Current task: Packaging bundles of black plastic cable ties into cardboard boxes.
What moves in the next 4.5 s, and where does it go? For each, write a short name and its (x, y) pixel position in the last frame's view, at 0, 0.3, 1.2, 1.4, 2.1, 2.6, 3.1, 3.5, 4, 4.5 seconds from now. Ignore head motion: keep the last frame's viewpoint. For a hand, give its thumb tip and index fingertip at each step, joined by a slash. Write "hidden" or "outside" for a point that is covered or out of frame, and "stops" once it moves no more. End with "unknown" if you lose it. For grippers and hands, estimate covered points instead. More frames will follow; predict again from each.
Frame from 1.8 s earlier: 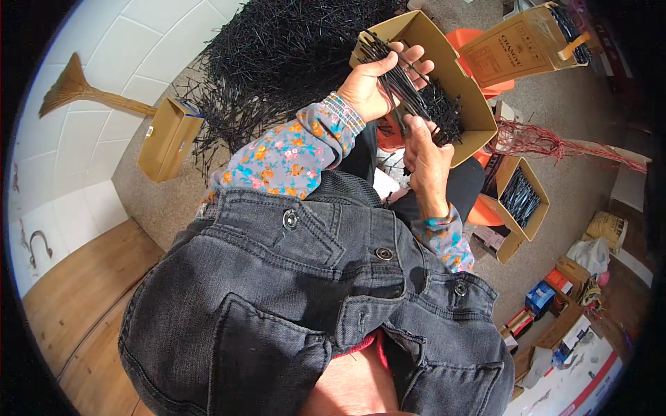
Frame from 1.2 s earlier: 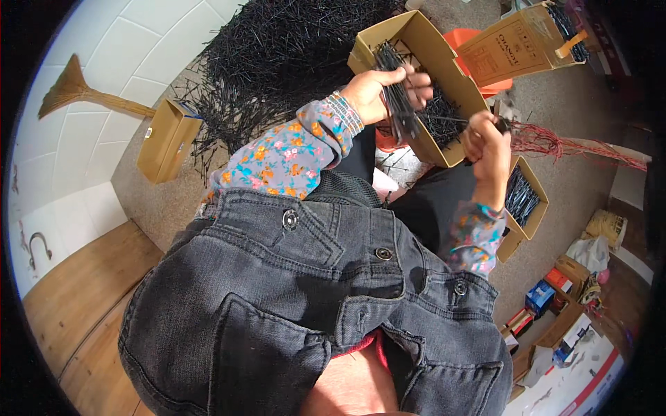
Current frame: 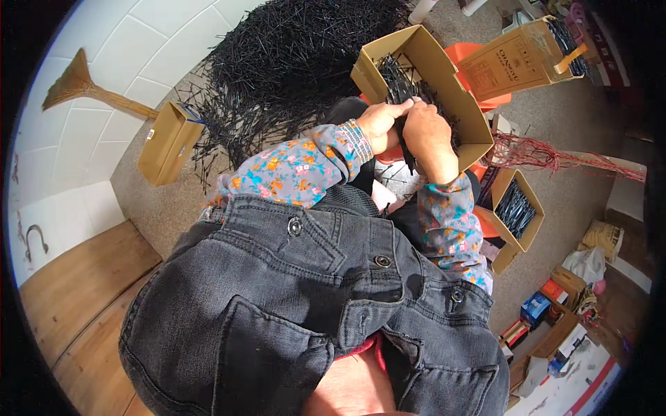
thick bundle of black cable ties: (402, 106) (398, 110) (392, 97) (396, 100) (397, 106) (395, 96) (399, 99) (404, 106) (427, 117) (444, 124)
left hand: (410, 101)/(421, 101) (394, 81)/(402, 85) (386, 71)/(392, 70) (388, 71)/(393, 71) (407, 91)/(414, 89) (399, 79)/(407, 75) (409, 89)/(416, 86) (422, 107)/(425, 100) (423, 116)/(418, 117) (419, 102)/(427, 117)
right hand: (411, 113)/(419, 112) (426, 113)/(424, 105) (436, 125)/(428, 112) (439, 133)/(443, 113) (424, 107)/(432, 89) (455, 109)/(454, 105) (455, 108)/(422, 88) (435, 106)/(399, 107) (413, 132)/(401, 134) (436, 138)/(421, 134)

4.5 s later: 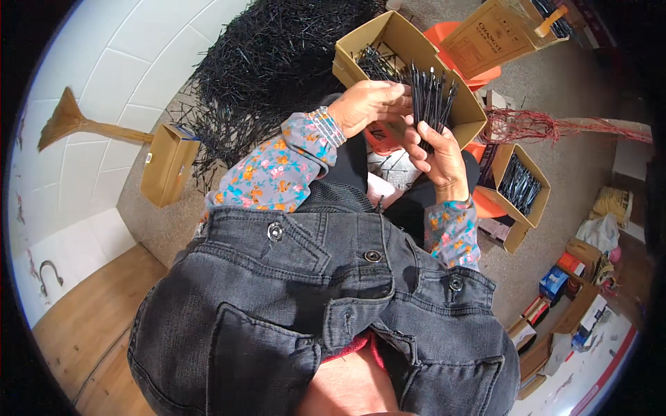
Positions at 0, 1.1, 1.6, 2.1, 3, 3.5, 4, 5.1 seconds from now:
thick bundle of black cable ties: (430, 107) (523, 188) hidden hidden hidden hidden hidden hidden
left hand: (400, 89)/(412, 103) (352, 121)/(353, 110) (357, 125)/(358, 114) (364, 123)/(361, 116) (353, 117)/(351, 114) (345, 116)/(346, 112) stops
right hand: (424, 123)/(409, 121) (514, 192)/(519, 194) (552, 176)/(558, 176) (407, 104)/(416, 97) (425, 96)/(428, 95) (453, 104)/(459, 100) (517, 206)/(518, 208) (513, 203)/(514, 204)

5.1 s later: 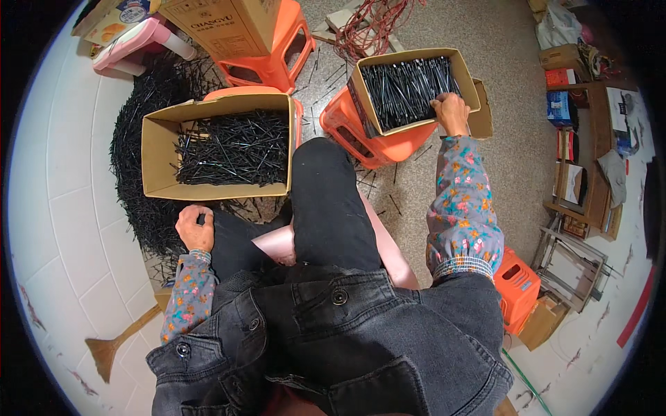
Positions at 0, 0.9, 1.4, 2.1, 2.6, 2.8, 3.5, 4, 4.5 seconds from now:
small bundle of black cable ties: hidden hidden hidden hidden hidden (413, 67) (185, 238) (179, 236) (180, 235)
loose handful of black cable ties: hidden hidden hidden hidden hidden hidden hidden (262, 111) (230, 126)
left hand: (207, 215)/(205, 213) (189, 208)/(184, 202) (214, 205)/(222, 203) (213, 223)/(210, 226) (216, 221)/(214, 222) (199, 222)/(203, 221) (179, 229)/(190, 230) (176, 227)/(187, 228) (180, 224)/(189, 225)
right hand: (435, 102)/(438, 101) (416, 78)/(410, 83) (357, 103)/(356, 99) (433, 98)/(437, 95) (459, 85)/(461, 85) (422, 75)/(423, 81) (263, 139)/(277, 122) (264, 124)/(271, 104) (228, 127)/(236, 132)

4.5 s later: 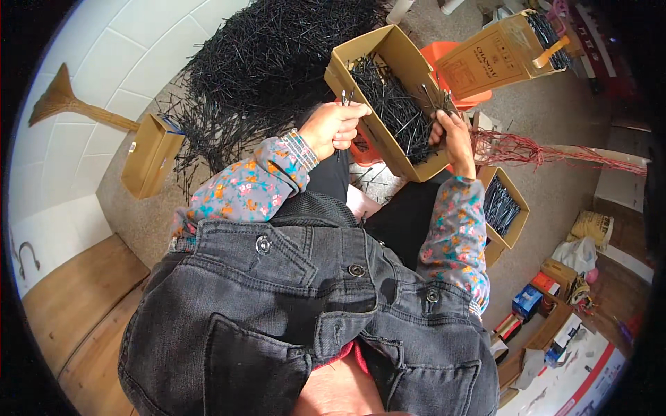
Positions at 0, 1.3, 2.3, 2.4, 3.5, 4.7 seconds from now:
small bundle of black cable ties: (346, 109) (356, 109) (407, 90) (413, 92) (375, 64) (382, 92)
loose handful of black cable ties: (439, 112) (411, 117) (446, 117) (446, 117) (454, 129) (448, 121)
left hand: (363, 106)/(367, 116) (379, 97)/(387, 98) (430, 84)/(429, 88) (436, 92)/(434, 93) (390, 49)/(394, 62) (396, 70)/(405, 87)
right hand: (439, 112)/(434, 118) (420, 114)/(408, 125) (443, 120)/(438, 115) (443, 120)/(438, 116) (457, 125)/(447, 121) (464, 125)/(449, 117)

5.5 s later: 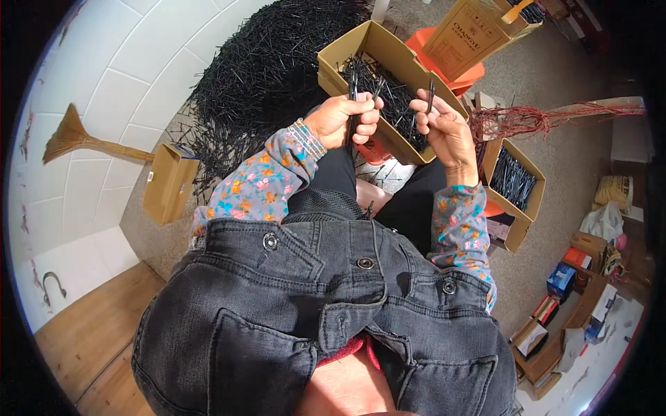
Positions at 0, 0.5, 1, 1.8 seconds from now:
small bundle of black cable ties: (353, 107) (356, 124) (336, 105) (322, 94)
loose handful of black cable ties: (430, 100) (375, 130) hidden hidden
left hand: (376, 96)/(384, 108) (374, 114)/(378, 136) (359, 98)/(368, 105) (334, 86)/(341, 90)
right hand: (432, 113)/(420, 91) (390, 130)/(385, 124) (431, 111)/(429, 109) (410, 100)/(417, 98)

